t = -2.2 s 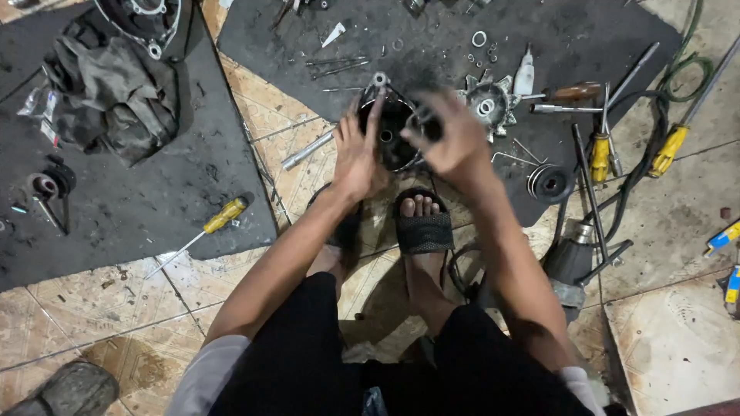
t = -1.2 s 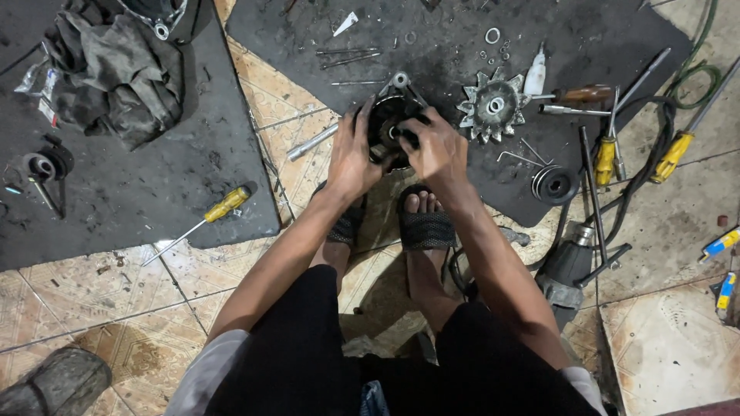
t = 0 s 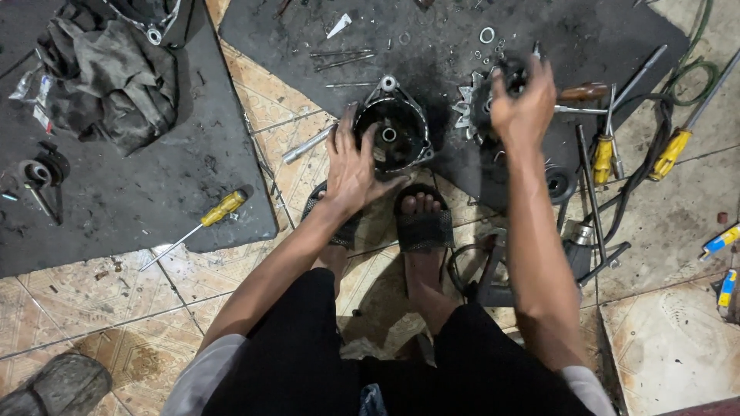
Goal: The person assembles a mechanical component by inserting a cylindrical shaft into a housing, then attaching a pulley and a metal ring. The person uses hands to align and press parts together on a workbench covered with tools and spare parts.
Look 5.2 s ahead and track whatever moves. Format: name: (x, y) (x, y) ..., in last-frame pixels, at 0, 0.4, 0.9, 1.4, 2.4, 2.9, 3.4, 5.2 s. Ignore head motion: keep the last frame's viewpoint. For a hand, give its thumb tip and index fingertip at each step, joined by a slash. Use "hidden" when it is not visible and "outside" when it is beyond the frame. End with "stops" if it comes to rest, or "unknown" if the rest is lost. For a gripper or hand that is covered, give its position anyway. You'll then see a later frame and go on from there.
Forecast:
left hand: (410, 182)/(371, 115) (410, 179)/(383, 125) (410, 182)/(383, 118) (391, 172)/(368, 135) (396, 183)/(381, 151) (397, 176)/(393, 119) (410, 187)/(395, 127) (383, 131)/(368, 104)
right hand: (495, 74)/(531, 52) (488, 46)/(484, 25) (498, 45)/(508, 29) (452, 156)/(468, 141) (466, 132)/(488, 124) (492, 68)/(494, 61) (486, 0)/outside outside

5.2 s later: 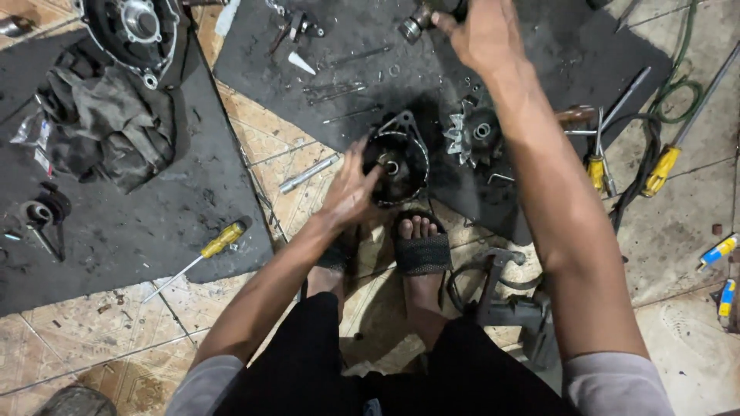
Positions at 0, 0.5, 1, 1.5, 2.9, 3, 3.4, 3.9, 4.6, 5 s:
black claw rotor with steel shaft: (442, 12) (469, 24) (445, 210) (455, 223) (379, 167) (379, 165) (392, 164) (407, 169) stops
left hand: (379, 163)/(363, 134) (378, 164)/(368, 128) (384, 210)/(377, 169) (384, 219)/(362, 174) (399, 197)/(357, 138) (399, 195)/(357, 136) (407, 201)/(378, 135) (404, 210)/(402, 134) (346, 185)/(363, 138) (365, 138)/(348, 136)
right hand: (434, 17)/outside (461, 43)/(480, 2) (476, 213)/(476, 197) (469, 224)/(457, 217) (439, 186)/(442, 171) (442, 184)/(442, 170) (444, 179)/(445, 167) (438, 187)/(451, 154) (385, 201)/(442, 138) (389, 208)/(436, 137)

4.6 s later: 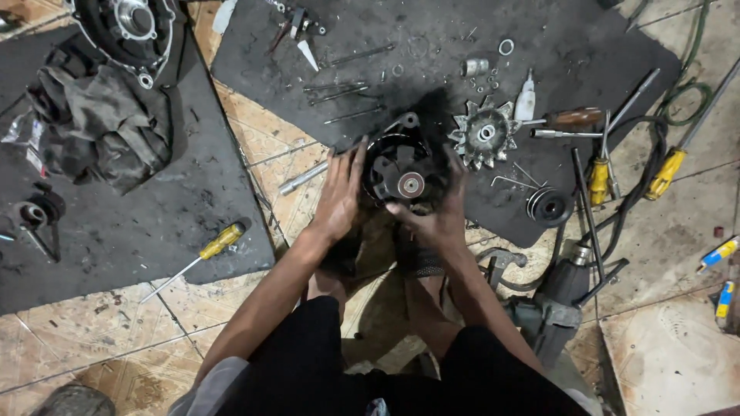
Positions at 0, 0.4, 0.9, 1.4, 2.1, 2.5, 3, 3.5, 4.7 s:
round dark metal alternator housing: (401, 159) (402, 159) (398, 152) (395, 155) (389, 170) (386, 155) (382, 157) (382, 153) (380, 161)
black claw rotor with steel shaft: (404, 174) (405, 176) (398, 190) (385, 208) (381, 224) (380, 192) (382, 171) (390, 170) (524, 142)
left hand: (346, 190)/(363, 143) (366, 145)/(348, 140) (392, 159)/(365, 147) (360, 201)/(347, 146) (368, 190)/(363, 146) (366, 137)/(361, 134) (351, 149)/(356, 145) (373, 213)/(365, 151) (383, 217)/(355, 136)
right hand: (386, 208)/(445, 145) (390, 215)/(439, 143) (391, 230)/(438, 144) (391, 248)/(433, 154) (379, 253)/(426, 171) (379, 229)/(423, 153) (400, 176)/(406, 149) (426, 171)/(414, 148) (508, 143)/(548, 134)

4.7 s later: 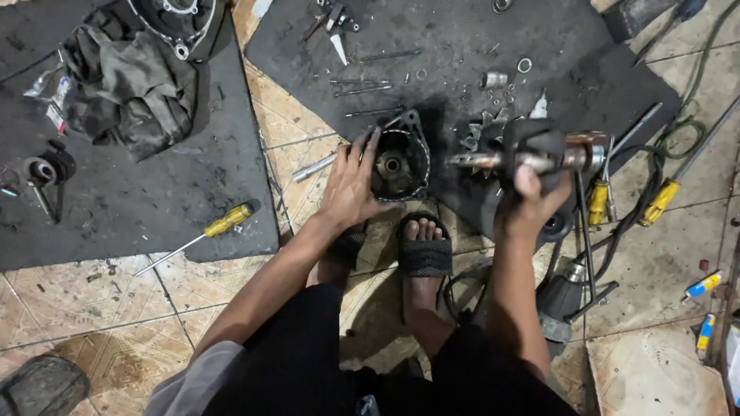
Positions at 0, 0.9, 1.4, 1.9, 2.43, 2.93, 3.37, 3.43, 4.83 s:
round dark metal alternator housing: (394, 159) (390, 177) stops
black claw rotor with steel shaft: (534, 155) (437, 47) (458, 74) stops
dirty grey rag: (129, 90) (129, 90) (129, 90) (129, 90) (129, 90) (221, 155) (366, 222) (372, 221) (296, 219)
small white printed bearing packet: hidden hidden hidden hidden hidden (264, 102) (263, 140) stops
left hand: (394, 211)/(377, 129) (306, 221)/(287, 191) (326, 221)/(322, 219) (324, 220)/(318, 208) (211, 143)/(139, 122) (204, 191)/(206, 198) (354, 251)/(355, 202) (352, 233)/(351, 194) (252, 229)/(247, 210)
right hand: (523, 149)/(560, 146) (408, 63)/(472, 1) (356, 219)/(363, 208) (388, 226)/(391, 212) (424, 246)/(422, 243) (389, 259)/(385, 237) (380, 221)/(377, 207) (382, 213)/(389, 204) (349, 285)/(358, 238)

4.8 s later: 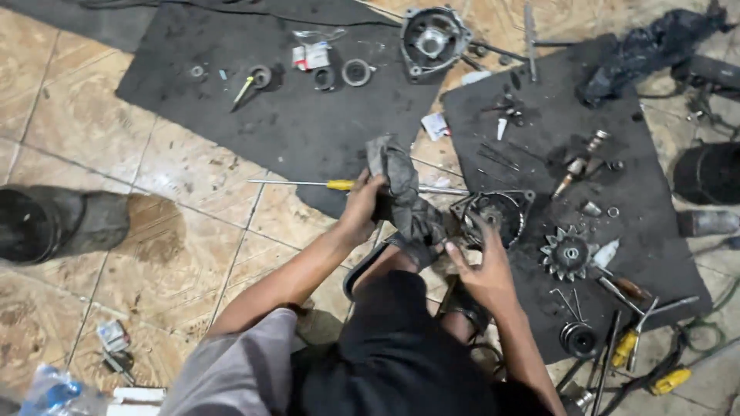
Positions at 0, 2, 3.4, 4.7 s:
dirty grey rag: (401, 194) (371, 130) stops
left hand: (394, 173)/(376, 166) (382, 109)/(346, 88) (535, 229)/(538, 194) outside/(626, 402)
right hand: (447, 247)/(469, 214) (550, 349)/(540, 341) (513, 374)/(512, 353) (527, 389)/(510, 367)

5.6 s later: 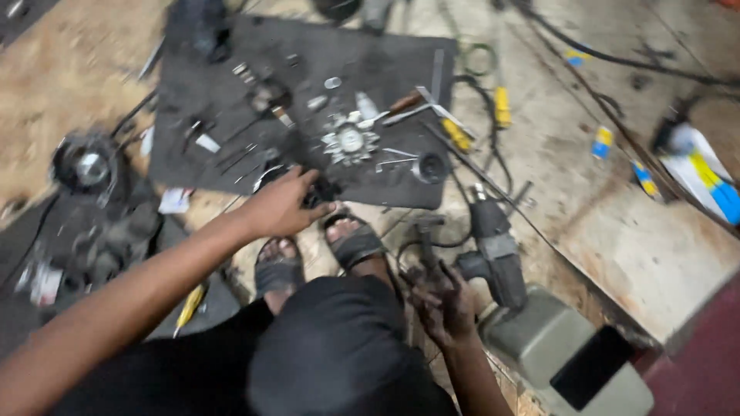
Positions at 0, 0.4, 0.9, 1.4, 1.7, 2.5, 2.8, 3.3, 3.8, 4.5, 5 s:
round dark metal alternator housing: (283, 185) (283, 185) (283, 185) (283, 185) (299, 169) (296, 168) (300, 166) (300, 160) (309, 146) (292, 152) (277, 167)
black claw rotor with steel shaft: (266, 95) (266, 95) (266, 95) (266, 95) (290, 72) (323, 146) (327, 154) (312, 169) (320, 174) (364, 169) (354, 186)
dirty grey rag: (110, 237) (110, 237) (127, 193) (139, 197) stops
left hand: (334, 208)/(319, 175) (262, 194)/(256, 194) (172, 183)/(160, 180) (266, 166)/(259, 161) (304, 192)/(269, 159) (285, 182)/(278, 175) (293, 173)/(282, 172) (292, 180)/(278, 170) (290, 195)/(274, 167) (259, 141)/(285, 145) (261, 165)/(275, 148)
right hand: (446, 263)/(425, 265) (368, 173)/(368, 165) (344, 210)/(349, 203) (309, 119)/(345, 80) (278, 94)/(296, 48) (311, 169)/(334, 143) (315, 172)/(337, 151) (311, 199)/(314, 150) (316, 205)/(328, 163) (352, 187)/(369, 162) (347, 203)/(371, 164)

